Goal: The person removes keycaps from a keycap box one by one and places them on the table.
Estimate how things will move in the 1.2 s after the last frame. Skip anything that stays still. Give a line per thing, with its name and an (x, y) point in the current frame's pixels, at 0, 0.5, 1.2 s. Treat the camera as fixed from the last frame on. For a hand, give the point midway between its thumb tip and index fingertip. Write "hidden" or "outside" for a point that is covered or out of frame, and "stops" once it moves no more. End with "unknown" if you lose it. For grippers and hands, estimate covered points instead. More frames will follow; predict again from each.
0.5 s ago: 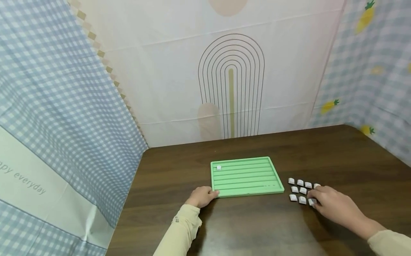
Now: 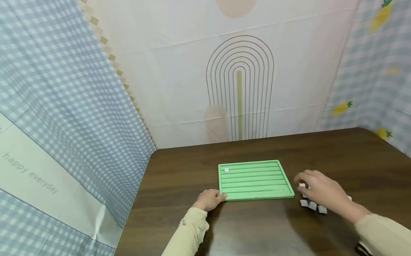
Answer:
right hand: (295, 187) (228, 170) (236, 165)

